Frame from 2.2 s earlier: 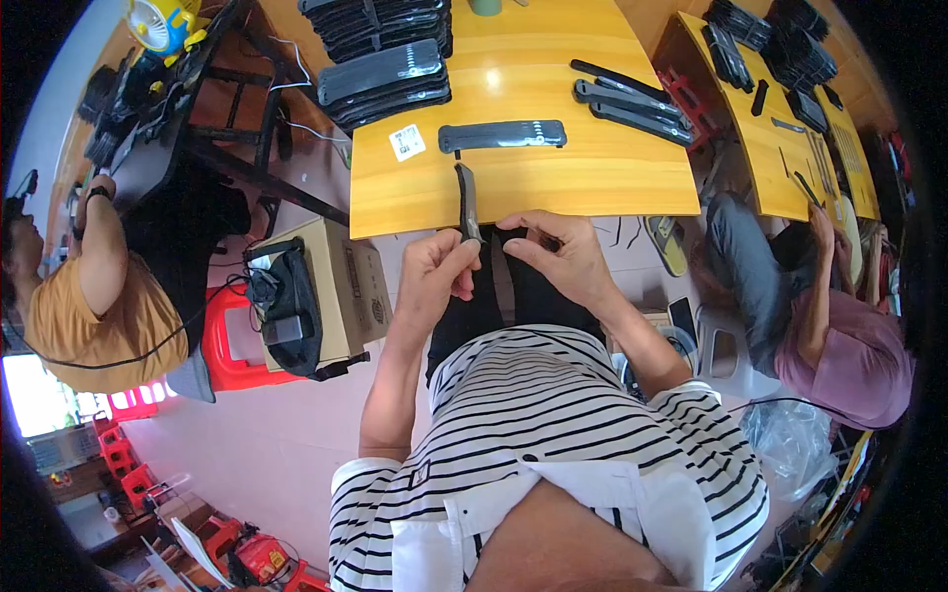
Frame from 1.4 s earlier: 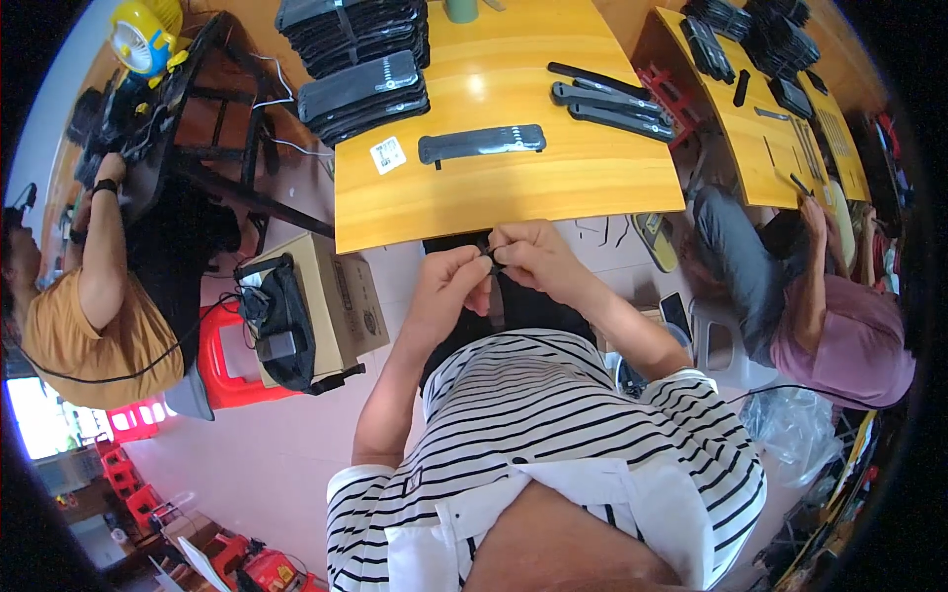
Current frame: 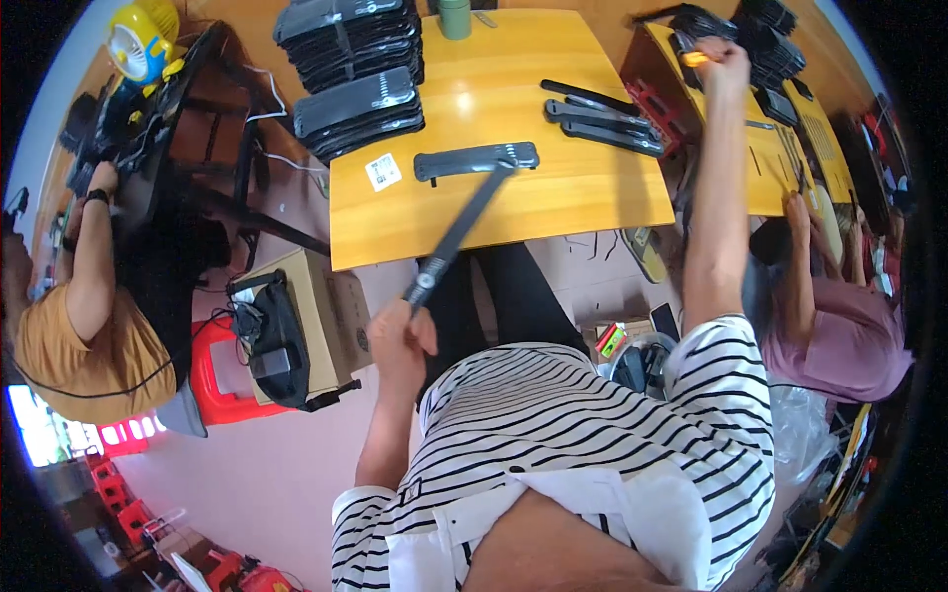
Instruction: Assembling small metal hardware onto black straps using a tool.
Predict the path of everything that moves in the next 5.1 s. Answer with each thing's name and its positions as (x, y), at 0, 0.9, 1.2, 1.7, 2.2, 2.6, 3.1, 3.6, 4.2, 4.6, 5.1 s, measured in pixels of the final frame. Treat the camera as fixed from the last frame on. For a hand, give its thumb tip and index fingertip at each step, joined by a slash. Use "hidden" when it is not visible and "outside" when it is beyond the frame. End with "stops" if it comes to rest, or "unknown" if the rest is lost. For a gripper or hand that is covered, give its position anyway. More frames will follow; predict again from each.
black strap with white logo: (461, 232) (361, 215) stops
black strap with white logo: (664, 15) (561, 173) (459, 236) (482, 222) (478, 176) stops
orange-handled awl: (695, 59) (594, 188) (574, 235) (587, 237) (560, 166) (558, 162) (558, 160) (555, 161) stops
left hand: (400, 295)/(418, 325) (456, 266)/(491, 290) (453, 226)/(479, 223) (432, 226)/(442, 219) (418, 182)/(420, 183) stops
right hand: (715, 35)/(717, 48) (606, 187)/(592, 172) (550, 246)/(539, 233) (557, 218)/(553, 223) (539, 173)/(541, 179) stops

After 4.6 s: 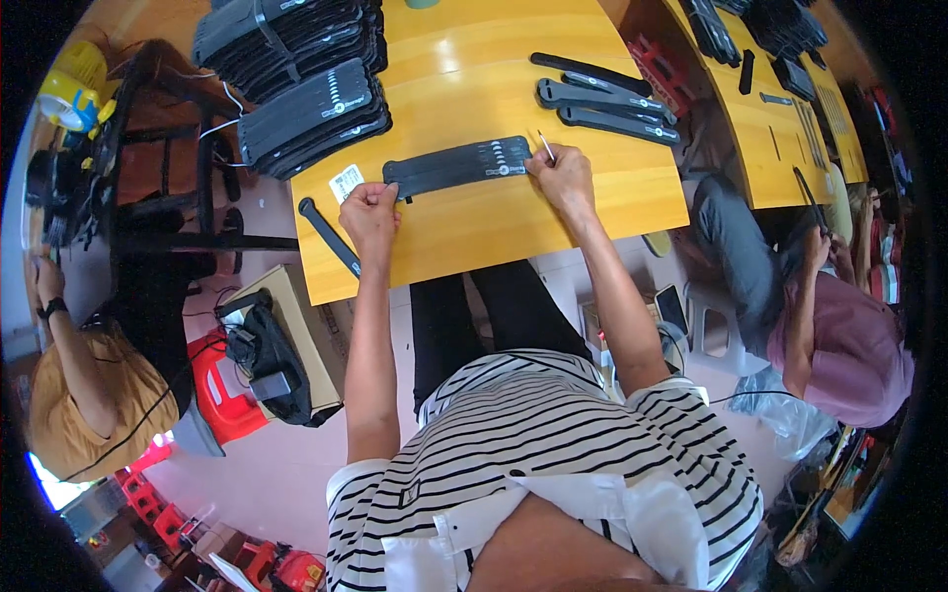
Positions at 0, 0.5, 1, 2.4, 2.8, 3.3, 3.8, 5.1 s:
black strap with white logo: (332, 238) (332, 238) (332, 238) (332, 238) (332, 238) (340, 254) (368, 291) (330, 336)
orange-handled awl: (548, 151) (546, 151) (544, 151) hidden (551, 190) (489, 275) hidden (455, 327)
right hand: (527, 162)/(537, 169) (530, 160)/(536, 167) (528, 161)/(538, 164) (507, 181)/(505, 153) (540, 195)/(544, 171) (496, 277)/(488, 265) (431, 334)/(439, 345) (463, 333)/(440, 298)

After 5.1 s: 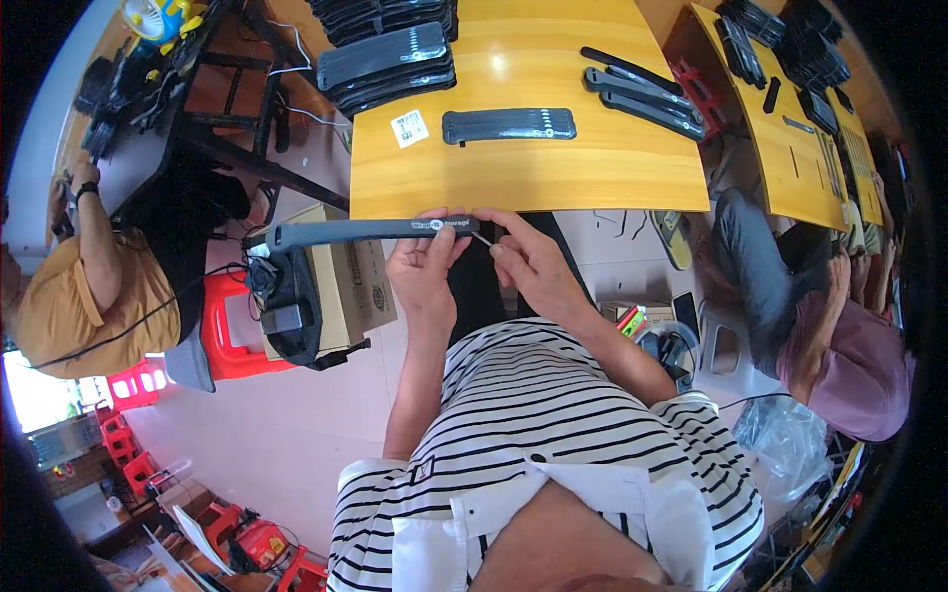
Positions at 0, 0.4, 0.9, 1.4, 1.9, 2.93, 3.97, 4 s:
black strap with white logo: (370, 229) (368, 265) (380, 282) (369, 264) (371, 248) (425, 204) (490, 202) (492, 207)
left hand: (445, 228)/(441, 208) (450, 233)/(441, 213) (462, 234)/(450, 213) (451, 225)/(447, 206) (450, 223)/(452, 207) (466, 229)/(473, 241) (488, 250)/(484, 276) (491, 254)/(486, 280)
right hand: (497, 252)/(481, 214) (493, 249)/(469, 215) (488, 242)/(473, 202) (493, 237)/(477, 204) (498, 239)/(483, 208) (502, 250)/(481, 228) (510, 263)/(515, 254) (508, 268)/(516, 262)

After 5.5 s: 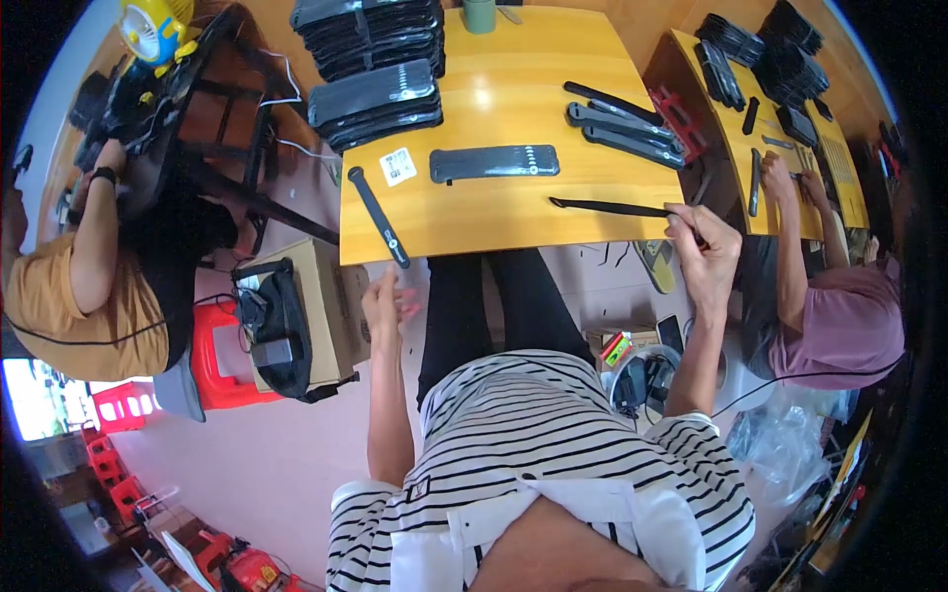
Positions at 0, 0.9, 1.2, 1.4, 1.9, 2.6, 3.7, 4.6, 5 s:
black strap with white logo: (612, 207) (495, 250) (494, 215) (498, 185) stops
left hand: (393, 268)/(410, 282) (462, 244)/(473, 237) (436, 214)/(435, 210) (433, 185)/(432, 185) (433, 179)/(431, 185) stops
right hand: (673, 220)/(669, 206) (572, 253)/(568, 258) (568, 212)/(571, 217) (558, 184)/(562, 191) (558, 177)/(564, 184) (556, 179)/(563, 185) (557, 176)/(562, 183) (558, 176)/(562, 178) (560, 171)/(563, 175)

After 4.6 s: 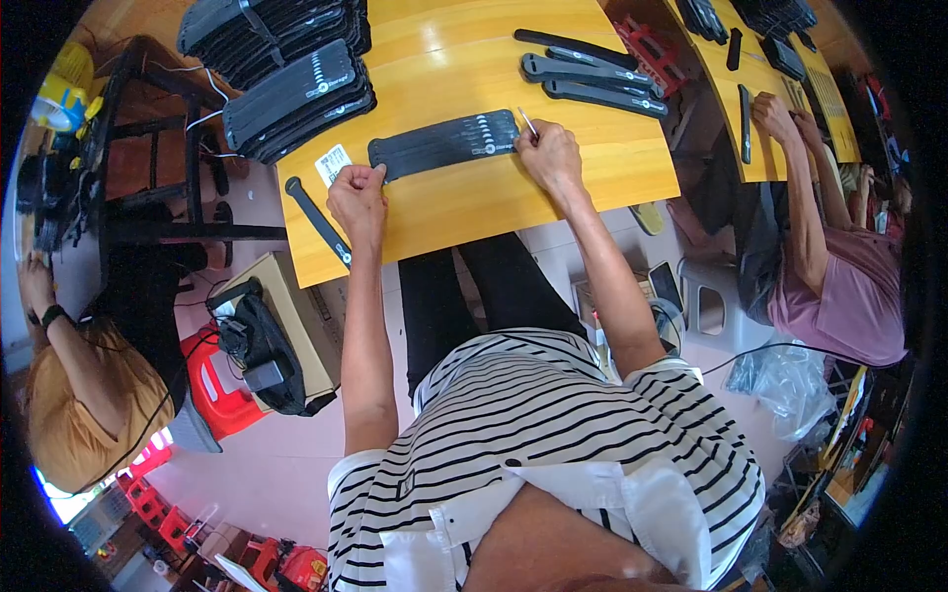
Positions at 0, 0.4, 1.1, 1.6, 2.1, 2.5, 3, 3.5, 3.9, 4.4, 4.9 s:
black strap with white logo: (318, 222) (318, 222) (321, 242) (366, 258) (325, 278) (327, 273) (328, 284) (334, 287) (339, 286) (349, 273) (335, 290)
orange-handled awl: hidden hidden hidden (481, 311) (440, 293) (443, 294) (446, 290) (448, 286) (450, 276) (447, 273) (444, 270)
left hand: (381, 167)/(376, 179) (377, 167)/(372, 176) (345, 253)/(327, 255) (414, 280)/(415, 258) (370, 274)/(380, 257) (376, 272)/(384, 254) (391, 274)/(388, 256) (403, 268)/(393, 256) (416, 264)/(402, 250) (428, 270)/(424, 257) (413, 259)/(407, 247)
right hand: (522, 139)/(526, 141) (523, 134)/(528, 136) (466, 243)/(469, 242) (437, 277)/(440, 290) (453, 291)/(423, 269) (450, 299)/(421, 267) (454, 296)/(422, 261) (456, 293)/(426, 258) (462, 279)/(433, 255) (477, 277)/(439, 266) (448, 277)/(430, 255)

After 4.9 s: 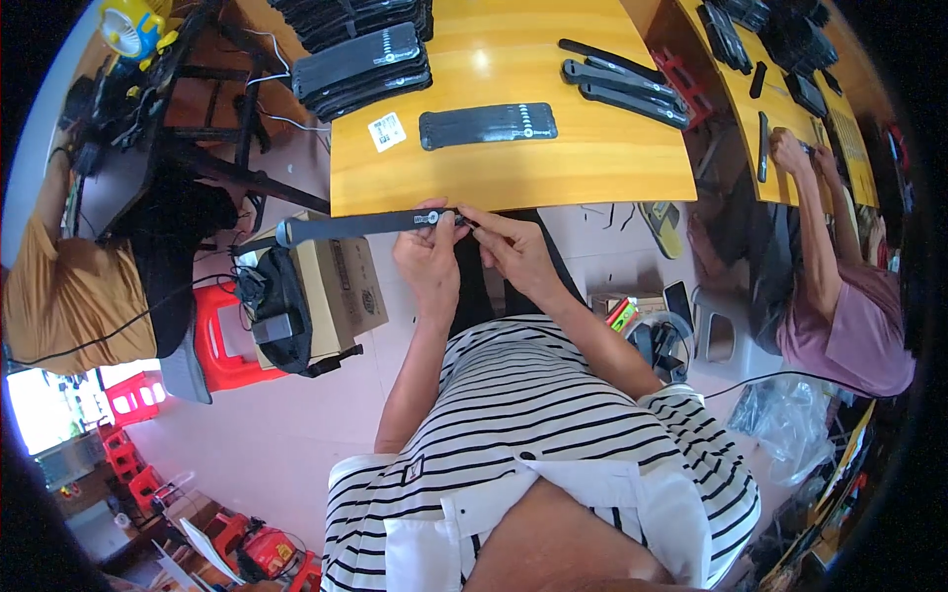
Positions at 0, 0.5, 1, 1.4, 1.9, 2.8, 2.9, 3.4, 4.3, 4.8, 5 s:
black strap with white logo: (370, 223) (403, 178) (436, 195) (473, 179) (450, 250) (387, 228) (387, 227) (387, 225) (386, 217) stops
orange-handled awl: (474, 228) (479, 237) (502, 221) (522, 207) (483, 275) (511, 240) (483, 234) (480, 254) (486, 240) stops
left hand: (447, 211)/(443, 200) (459, 216)/(455, 217) (467, 232)/(459, 253) (457, 215)/(464, 242) (455, 283)/(461, 302) (405, 215)/(430, 215) (404, 214)/(430, 215) (405, 210)/(430, 215) (449, 223)/(455, 216) (455, 227)/(457, 222) (454, 228)/(457, 224)
right hand: (476, 236)/(463, 212) (491, 243)/(473, 225) (493, 241)/(472, 230) (501, 208)/(487, 181) (447, 237)/(442, 215) (485, 216)/(468, 210) (485, 234)/(464, 220) (487, 261)/(463, 221) (493, 242)/(469, 216) (498, 248)/(471, 226) (490, 244)/(467, 223)

